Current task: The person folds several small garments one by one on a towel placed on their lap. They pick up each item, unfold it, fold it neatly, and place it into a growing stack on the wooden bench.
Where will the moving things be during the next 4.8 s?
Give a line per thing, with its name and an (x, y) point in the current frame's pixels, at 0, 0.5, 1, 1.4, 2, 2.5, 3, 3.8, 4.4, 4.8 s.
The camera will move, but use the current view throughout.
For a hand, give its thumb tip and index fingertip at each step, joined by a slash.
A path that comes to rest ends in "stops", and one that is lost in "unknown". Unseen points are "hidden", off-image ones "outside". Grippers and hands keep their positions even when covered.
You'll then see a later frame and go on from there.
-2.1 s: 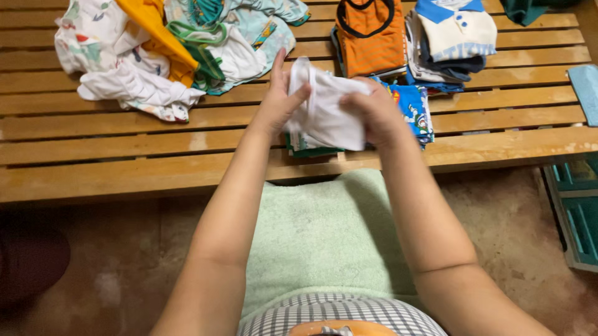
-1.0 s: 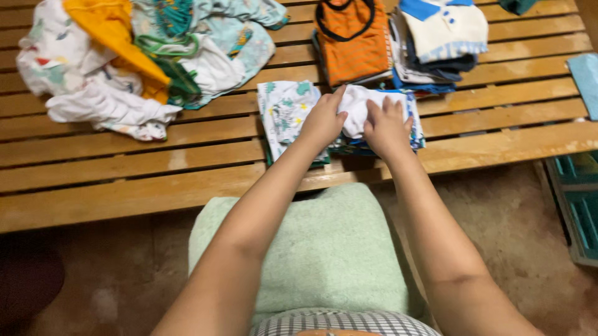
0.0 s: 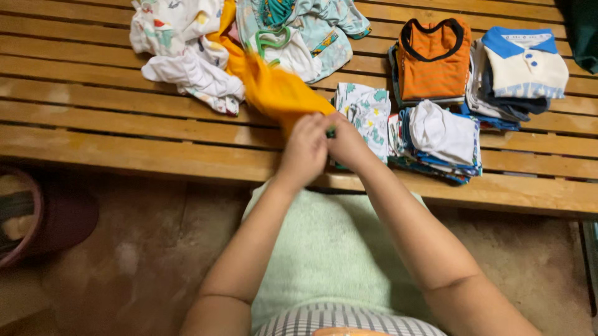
yellow shorts with green trim: (280, 93) (374, 175) (342, 238) (355, 243) (355, 248) (376, 224) (371, 219) (275, 166) (362, 154) (409, 183)
left hand: (319, 137)/(327, 115) (307, 147)/(307, 139) (334, 177)/(351, 171) (339, 159)/(331, 131) (362, 177)/(367, 164) (353, 158)/(379, 152) (389, 178)/(405, 155) (302, 119)/(298, 96) (239, 110)/(256, 91) (355, 181)/(363, 167)
right hand: (324, 135)/(325, 115) (434, 113)/(419, 87) (352, 168)/(349, 151) (366, 165)/(371, 148) (337, 182)/(341, 174) (395, 120)/(381, 120) (369, 166)/(358, 161) (371, 149)/(350, 154) (435, 133)/(415, 125) (373, 147)/(385, 127)

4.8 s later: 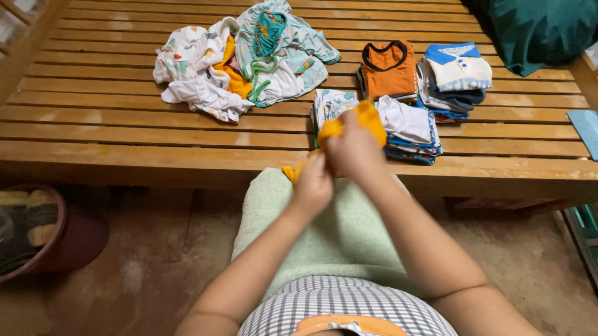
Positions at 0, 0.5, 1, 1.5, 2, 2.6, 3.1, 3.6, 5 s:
yellow shorts with green trim: (350, 133) (306, 157) (353, 144) (368, 158) (326, 117) (335, 150) (335, 145) (308, 94) (282, 207)
left hand: (328, 166)/(332, 153) (334, 106)/(341, 101) (293, 186)/(291, 174) (325, 121)/(316, 127) (294, 83)/(283, 81) (309, 73)/(319, 69) (334, 124)/(343, 106) (250, 96)/(257, 68) (258, 204)/(243, 178)
right hand: (338, 137)/(346, 123) (285, 205)/(291, 215) (409, 75)/(387, 84) (418, 82)/(418, 90) (386, 96)/(383, 85) (385, 77)/(381, 68) (367, 132)/(361, 106) (344, 104)/(338, 78) (303, 203)/(320, 186)

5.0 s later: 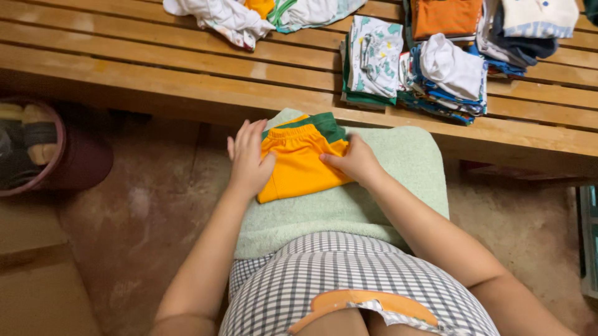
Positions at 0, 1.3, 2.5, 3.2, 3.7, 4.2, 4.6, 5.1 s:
yellow shorts with green trim: (301, 159) (394, 58) (387, 63) stops
white dinosaur-print shirt: (241, 33) (241, 33) (241, 33) (262, 77) (358, 54) (378, 92) (315, 157) (314, 172)
crumpled plain white garment: (213, 9) (213, 9) (213, 9) (305, 58) (305, 66) (304, 75) (304, 83) (304, 83)
left hand: (276, 153)/(263, 122) (363, 90)/(342, 67) (268, 82)/(258, 68) (316, 101)/(316, 77) (293, 42)/(293, 47) (265, 10)/(292, 36) (285, 130)/(273, 109) (303, 122)/(299, 118)
right hand: (325, 158)/(345, 142) (380, 86)/(398, 56) (328, 93)/(329, 71) (320, 98)/(317, 88) outside outside (351, 138)/(354, 120) (314, 124)/(308, 110)

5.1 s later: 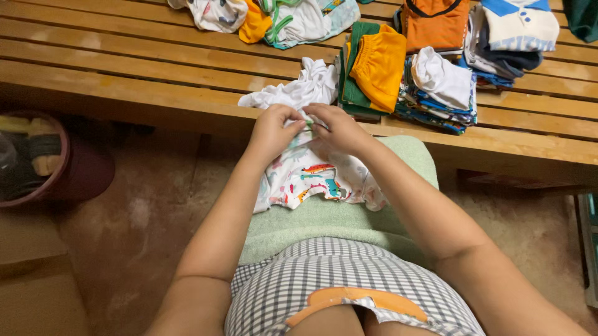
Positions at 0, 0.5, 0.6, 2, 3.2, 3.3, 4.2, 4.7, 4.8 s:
white dinosaur-print shirt: (313, 173) (321, 164) (322, 163) (367, 139) (340, 120) (330, 126) (350, 76) (371, 125) (356, 133)
left hand: (302, 124)/(297, 120) (306, 120)/(307, 93) (311, 123)/(313, 94) (322, 94)/(335, 95) (357, 103)/(360, 91) (351, 93)/(355, 84) (286, 23)/(300, 20) (343, 115)/(353, 119) (327, 89)/(343, 96)
right hand: (313, 126)/(306, 112) (326, 143)/(331, 133) (328, 144)/(325, 135) (397, 117)/(399, 108) (294, 187)/(282, 175) (292, 205)/(281, 198) (361, 62)/(352, 54) (402, 81)/(395, 74) (377, 127)/(368, 119)

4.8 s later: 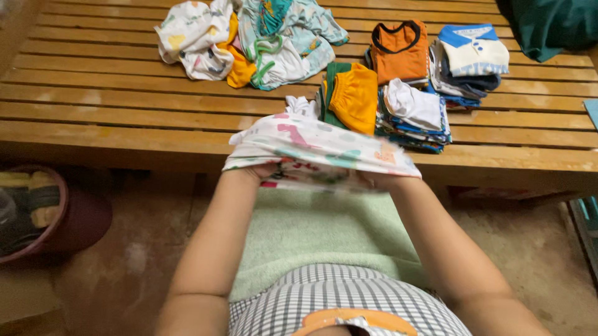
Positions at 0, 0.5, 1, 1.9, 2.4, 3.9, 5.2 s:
white dinosaur-print shirt: (320, 154) (335, 136) (312, 178) (325, 132) (346, 93) (293, 119) (287, 156)
left hand: (290, 119)/(307, 123) (210, 104)/(227, 103) (267, 145)/(240, 105) (249, 108)/(250, 94) (261, 76)/(266, 65) (324, 66)/(320, 47) (263, 196)/(258, 190)
right hand: (343, 147)/(335, 142) (470, 130)/(455, 132) (392, 147)/(395, 133) (410, 132)/(401, 114) (452, 80)/(438, 72) (376, 137)/(380, 138) (285, 194)/(287, 189)

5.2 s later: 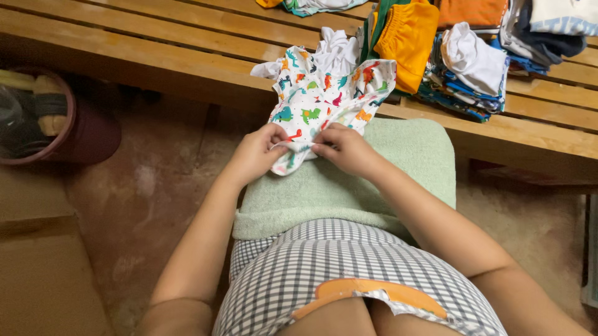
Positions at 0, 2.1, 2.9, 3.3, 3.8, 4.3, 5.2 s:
white dinosaur-print shirt: (322, 107) (425, 17) (360, 139) (386, 90) (419, 46) (359, 143) (360, 147)
left hand: (289, 149)/(283, 142) outside (297, 149)/(293, 116) (284, 77)/(287, 70) outside (279, 166)/(285, 157) (292, 158)/(293, 134)
right hand: (314, 151)/(317, 145) (597, 43)/outside (421, 165)/(422, 159) (483, 116)/(481, 99) (529, 64)/(519, 61) (435, 177)/(435, 183) (325, 134)/(333, 116)

